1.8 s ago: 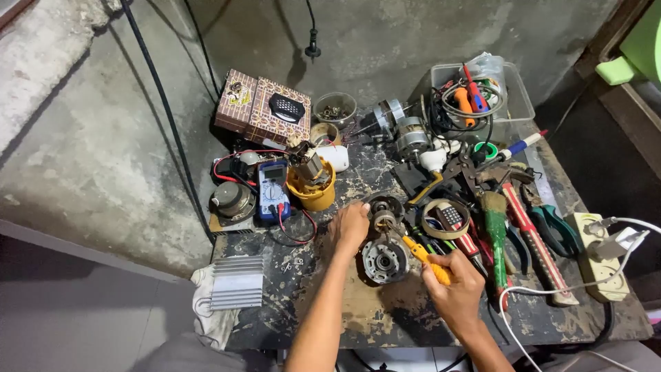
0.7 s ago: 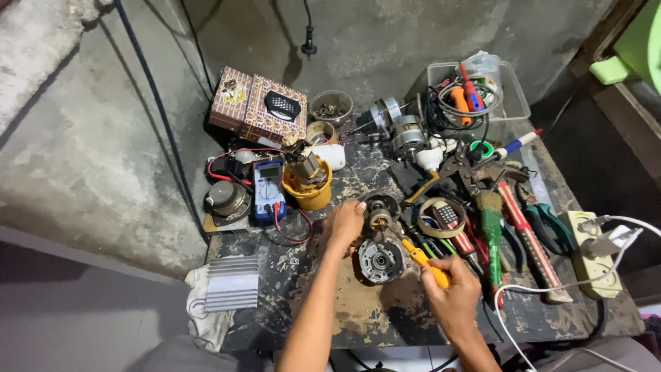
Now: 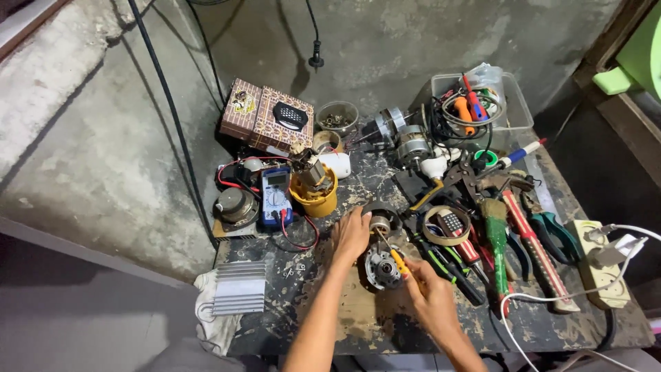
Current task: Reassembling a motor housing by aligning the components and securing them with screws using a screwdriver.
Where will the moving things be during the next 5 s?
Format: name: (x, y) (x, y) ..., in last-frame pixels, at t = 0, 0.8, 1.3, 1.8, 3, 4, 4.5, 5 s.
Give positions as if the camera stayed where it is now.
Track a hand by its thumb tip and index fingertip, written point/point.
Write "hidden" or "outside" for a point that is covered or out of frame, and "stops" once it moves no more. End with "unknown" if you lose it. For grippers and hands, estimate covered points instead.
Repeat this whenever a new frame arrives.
yellow-handled screwdriver: (399, 262) (399, 258) (401, 257) (457, 250) hidden (418, 272) stops
dark metal motor housing: (380, 216) (376, 210) (374, 208) (380, 203) (382, 210) (393, 201) stops
metal rotor with shaft: (379, 224) (380, 218) (377, 215) (383, 211) (386, 221) (396, 215) (393, 209) (390, 210)
left hand: (368, 214)/(362, 208) (369, 214)/(364, 218) (363, 211)/(358, 216) (371, 206)/(359, 201) (374, 216)/(371, 215) (383, 212)/(377, 207) (387, 200)/(377, 199) (382, 196)/(368, 197)
right hand: (406, 277)/(403, 264) (412, 276)/(407, 256) (411, 271)/(407, 258) (454, 264)/(454, 237) (382, 219)/(391, 225) (392, 207)/(395, 220) (392, 211)/(395, 209) (386, 206)/(399, 209)

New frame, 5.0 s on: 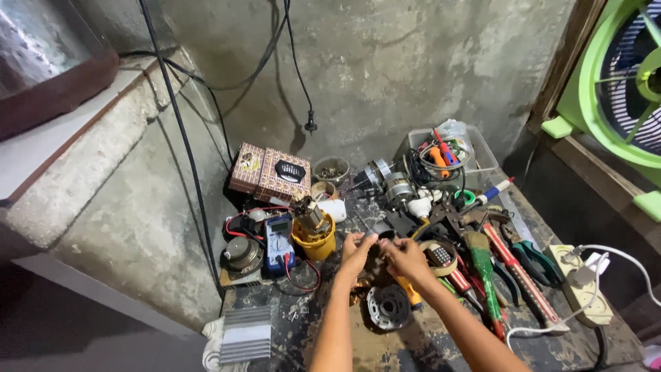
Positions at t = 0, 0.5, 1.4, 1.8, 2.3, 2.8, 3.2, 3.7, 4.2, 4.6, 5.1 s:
right hand: (381, 242)/(393, 246) (387, 255)/(396, 247) (381, 230)/(390, 246) (368, 255)/(382, 236) (379, 249)/(391, 241) (387, 234)/(393, 244) (378, 240)/(393, 238) (392, 235)/(393, 249) (389, 234)/(381, 260) (388, 239)/(382, 273) (385, 233)/(382, 256)

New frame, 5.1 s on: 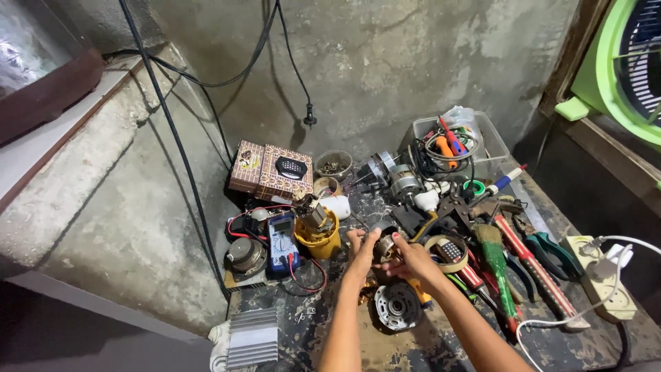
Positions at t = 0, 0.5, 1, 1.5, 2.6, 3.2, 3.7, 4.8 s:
right hand: (390, 228)/(387, 252) (384, 241)/(387, 249) (382, 249)/(395, 234) (386, 251)/(394, 235) (401, 234)/(393, 256) (389, 245)/(389, 253) (381, 252)/(395, 245) (388, 264)/(401, 244)

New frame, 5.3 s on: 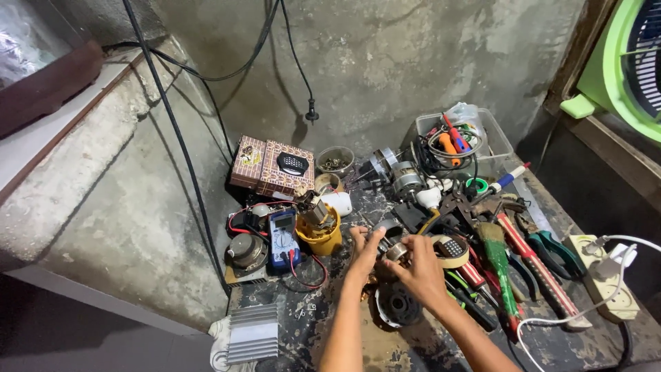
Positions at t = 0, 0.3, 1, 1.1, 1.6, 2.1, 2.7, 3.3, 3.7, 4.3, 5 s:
right hand: (386, 263)/(405, 243) (394, 243)/(394, 256) (386, 261)/(405, 247) (390, 244)/(401, 246) (393, 243)/(395, 253) (400, 246)/(395, 257) (397, 250)/(399, 268) (393, 272)/(410, 253) (389, 268)/(414, 248) (397, 256)/(410, 254) (416, 266)/(413, 275)

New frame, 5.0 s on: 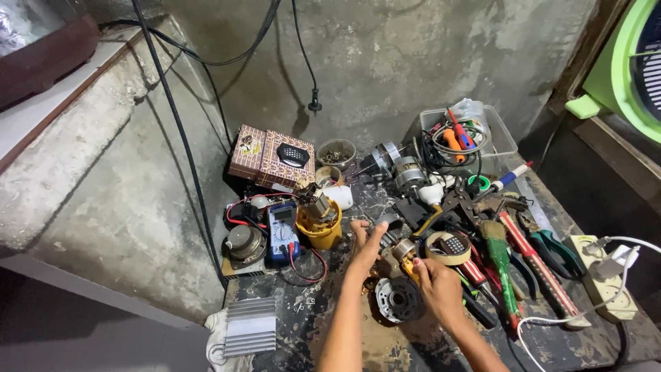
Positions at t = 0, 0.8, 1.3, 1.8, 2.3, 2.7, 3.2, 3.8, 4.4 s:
right hand: (417, 262)/(413, 271) (397, 269)/(415, 248) (410, 245)/(398, 260) (397, 261)/(415, 245) (393, 253)/(408, 239) (400, 236)/(394, 244) (401, 251)/(402, 262) (389, 251)/(398, 252) (388, 252)/(406, 243)

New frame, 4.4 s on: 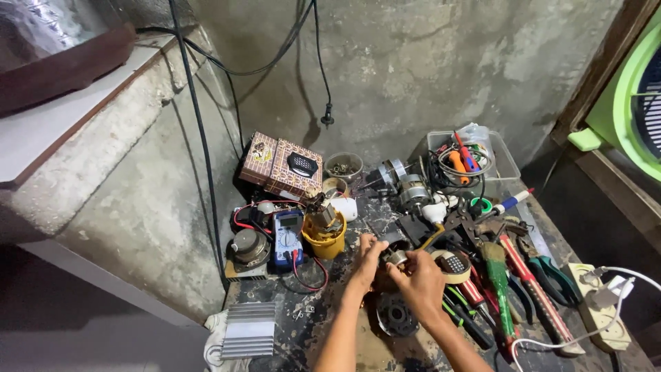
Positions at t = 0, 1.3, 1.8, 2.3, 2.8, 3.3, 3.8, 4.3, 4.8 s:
metal rotor with shaft: (397, 259) (400, 268) (402, 271) (399, 265) (400, 265) (403, 273) (399, 267) (393, 263) (398, 273)
left hand: (384, 243)/(376, 244) (398, 244)/(380, 238) (397, 243)/(380, 237) (392, 242)/(377, 240) (400, 241)/(377, 235) (398, 243)/(381, 238) (395, 241)/(380, 237) stops
right hand: (390, 265)/(408, 257) (391, 275)/(408, 268) (390, 276)/(409, 271) (389, 269)/(402, 269) (390, 265)/(403, 267) (399, 279)/(406, 277) (415, 288)/(404, 302) (411, 285)/(405, 304) (412, 300)/(411, 322)

